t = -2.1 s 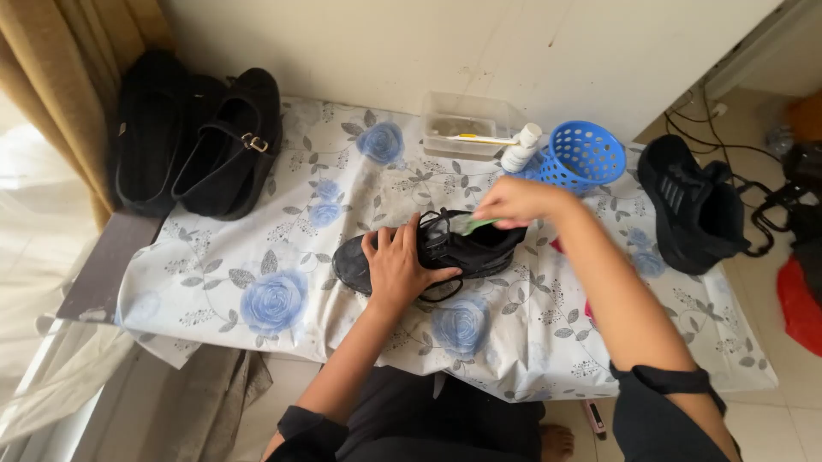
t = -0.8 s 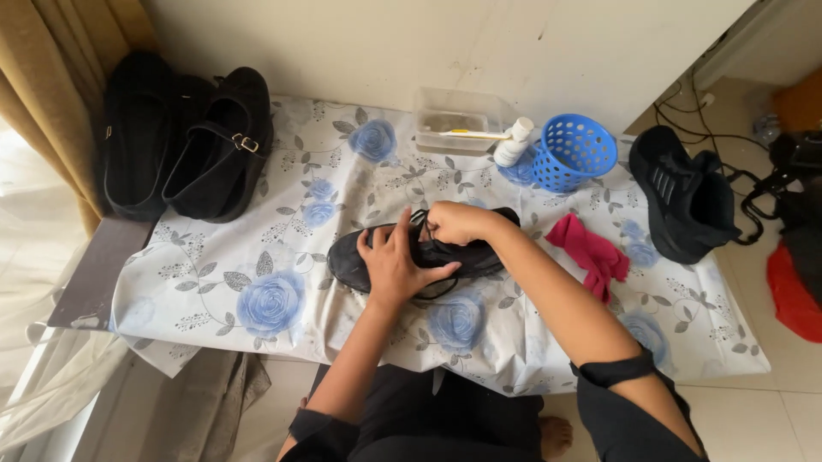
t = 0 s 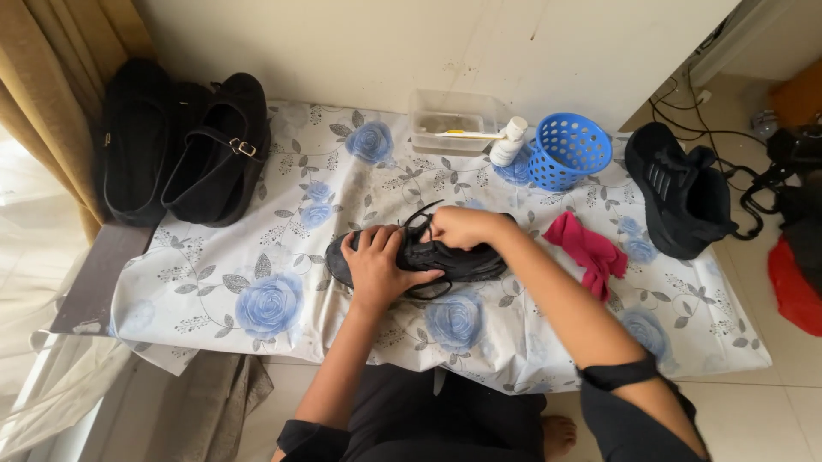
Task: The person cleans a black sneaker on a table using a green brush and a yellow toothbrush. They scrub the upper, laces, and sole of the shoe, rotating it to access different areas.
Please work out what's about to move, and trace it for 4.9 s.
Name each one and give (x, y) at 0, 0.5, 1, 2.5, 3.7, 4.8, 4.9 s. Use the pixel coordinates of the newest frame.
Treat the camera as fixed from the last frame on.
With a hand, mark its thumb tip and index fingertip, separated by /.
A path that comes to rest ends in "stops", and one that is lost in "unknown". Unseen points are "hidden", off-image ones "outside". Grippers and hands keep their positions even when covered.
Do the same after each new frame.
black lace-up sneaker: (420, 254) (422, 255) (425, 256) (434, 258) stops
green scrub brush: hidden hidden (459, 239) (469, 253) (460, 117) (478, 237) (480, 251)
left hand: (440, 271)/(403, 233) (437, 274)/(401, 232) (439, 276)/(404, 231) (442, 275)/(408, 233) (469, 272)/(462, 252) (475, 275)/(461, 241) (472, 267)/(454, 230)
right hand: (431, 244)/(444, 254) (448, 241)/(475, 247) (459, 238)/(494, 240) (469, 256)/(459, 262) (477, 119)/(476, 123) (454, 242)/(459, 250) (481, 251)/(504, 260)

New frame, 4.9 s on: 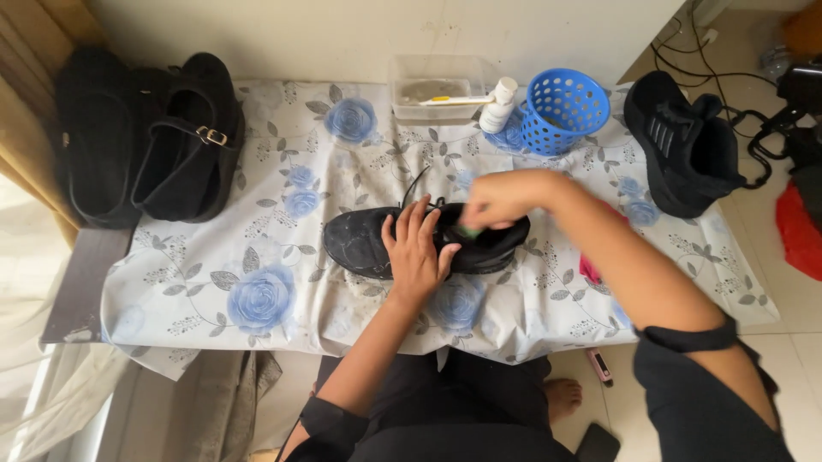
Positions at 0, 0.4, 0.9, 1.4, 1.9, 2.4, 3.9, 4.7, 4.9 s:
green scrub brush: (469, 230) (503, 236) (480, 245) (484, 245) (488, 246) (492, 243) (491, 245) (493, 252) (508, 247)
left hand: (460, 248)/(439, 210) (442, 245)/(423, 201) (446, 249)/(429, 200) (444, 249)/(426, 200) (442, 249)/(426, 201) (444, 250)/(428, 202) (443, 250)/(423, 201) (442, 247)/(423, 204) (450, 248)/(441, 208)
right hand: (470, 229)/(494, 237) (518, 237)/(506, 235) (481, 248)/(470, 243) (453, 238)/(448, 249) (493, 248)/(479, 249) (503, 241)/(492, 246) (504, 244)/(486, 245) (502, 250)/(480, 252) (526, 241)/(505, 244)

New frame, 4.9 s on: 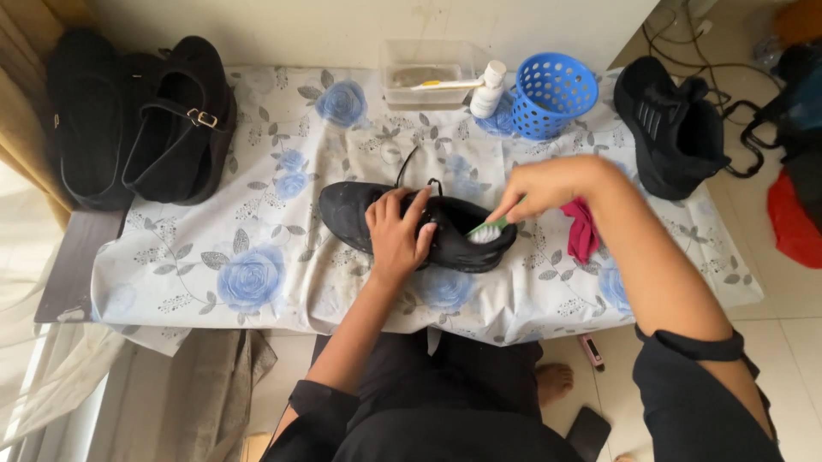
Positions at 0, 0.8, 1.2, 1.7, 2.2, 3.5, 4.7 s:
green scrub brush: (495, 226) (501, 229) (506, 228) (475, 232) hidden (476, 245) (470, 237)
left hand: (436, 226)/(428, 188) (445, 229)/(442, 212) (441, 232)/(440, 215) (441, 231)/(440, 216) (431, 233)/(428, 232) (429, 230)/(429, 230) (434, 229)/(435, 232)
right hand: (511, 220)/(491, 224) (522, 214)/(504, 224) (531, 224)/(514, 234) (501, 221)/(482, 227) (446, 231)/(467, 244) (487, 251)/(503, 259) (475, 235)/(497, 243)

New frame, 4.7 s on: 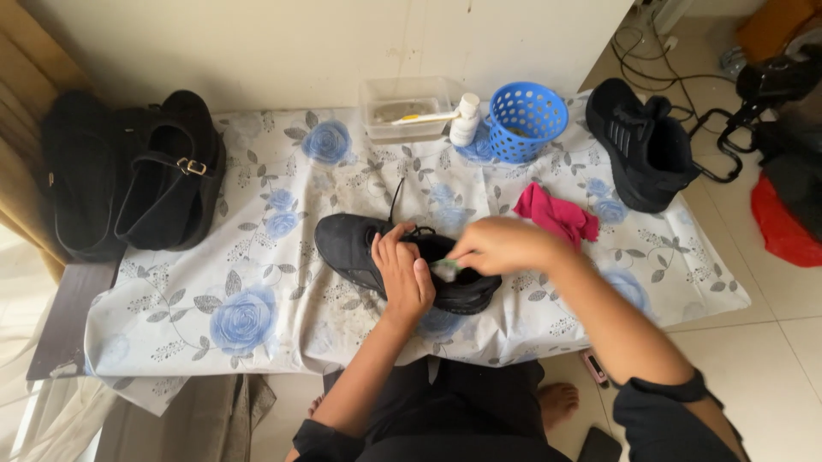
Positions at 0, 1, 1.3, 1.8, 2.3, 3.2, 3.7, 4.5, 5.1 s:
green scrub brush: (453, 266) (465, 265) (468, 265) (450, 261) hidden hidden hidden (483, 250) (438, 284)
left hand: (419, 260)/(421, 262) (417, 263)/(416, 263) (414, 262)/(413, 261) (416, 257)/(416, 260) (415, 252)/(413, 254) (413, 255)/(412, 258) (412, 257)/(410, 261) (416, 267)/(416, 268) (414, 283)/(407, 286)
right hand: (458, 263)/(480, 270) (427, 258)/(453, 265) (484, 266)/(512, 275) (458, 262)/(474, 270) (430, 258)/(444, 265) (426, 264)/(447, 273) (429, 270)/(438, 280) (509, 254)/(491, 255) (461, 297)/(443, 288)

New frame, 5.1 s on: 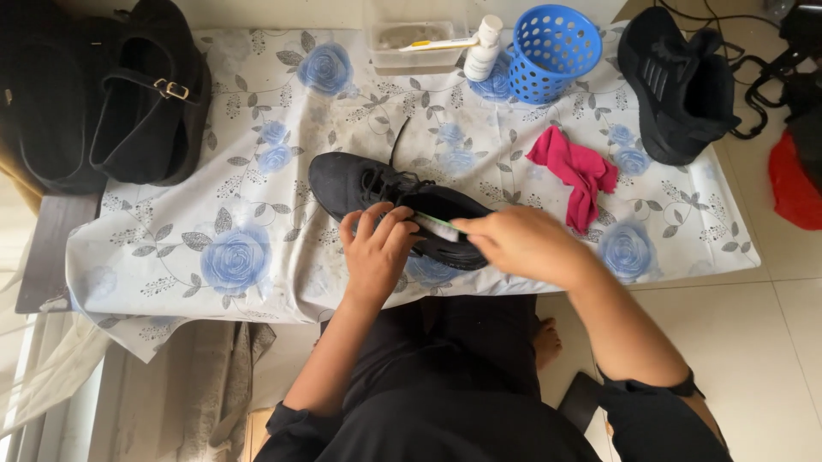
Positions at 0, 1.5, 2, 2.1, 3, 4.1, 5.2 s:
black lace-up sneaker: (402, 205) (401, 212) (397, 211) (399, 211) (400, 206) (401, 207) (396, 186)
green scrub brush: (447, 228) (454, 256) (469, 228) (469, 229) (471, 242) (464, 207) (498, 202)
left hand: (420, 227)/(412, 230) (395, 229)/(393, 244) (476, 271)/(448, 242) (487, 264)/(447, 244) (495, 255)/(454, 204) (483, 253)/(447, 240) (414, 279)/(415, 255)
right hand: (472, 243)/(452, 232) (494, 288)/(465, 266) (485, 233)/(498, 249) (462, 231)/(478, 246) (501, 258)/(500, 255) (481, 208)/(492, 215) (511, 219)/(507, 197)

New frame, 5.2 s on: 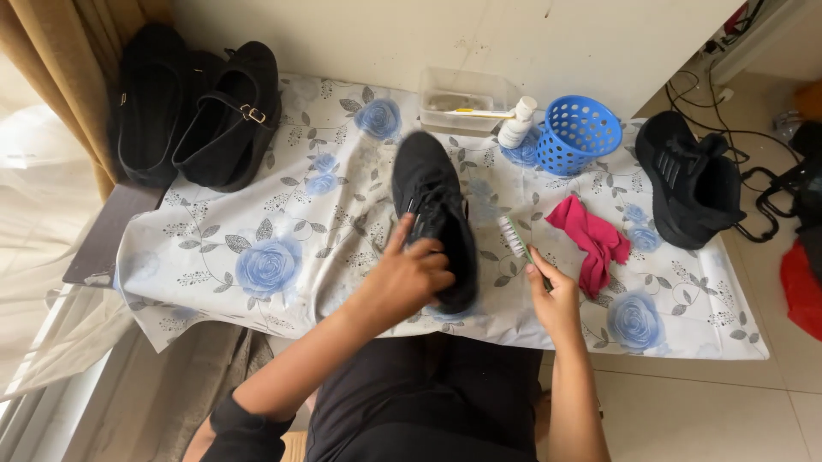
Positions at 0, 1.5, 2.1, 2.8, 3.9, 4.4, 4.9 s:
black lace-up sneaker: (434, 218) (425, 238) (425, 236) (425, 236) (402, 218) (399, 219) (394, 220)
green scrub brush: (521, 249) (464, 253) (439, 270) (457, 237) (399, 256) (395, 252) (408, 216)
left hand: (436, 305)/(441, 282) (409, 293)/(398, 270) (403, 272)/(394, 282) (395, 267)/(381, 280) (339, 247)/(340, 264) stops
right hand: (532, 267)/(530, 246) (460, 287)/(469, 256) (428, 308)/(446, 277) (447, 267)/(461, 232) (402, 296)/(399, 249) (399, 289)/(396, 247) (416, 249)/(415, 211)

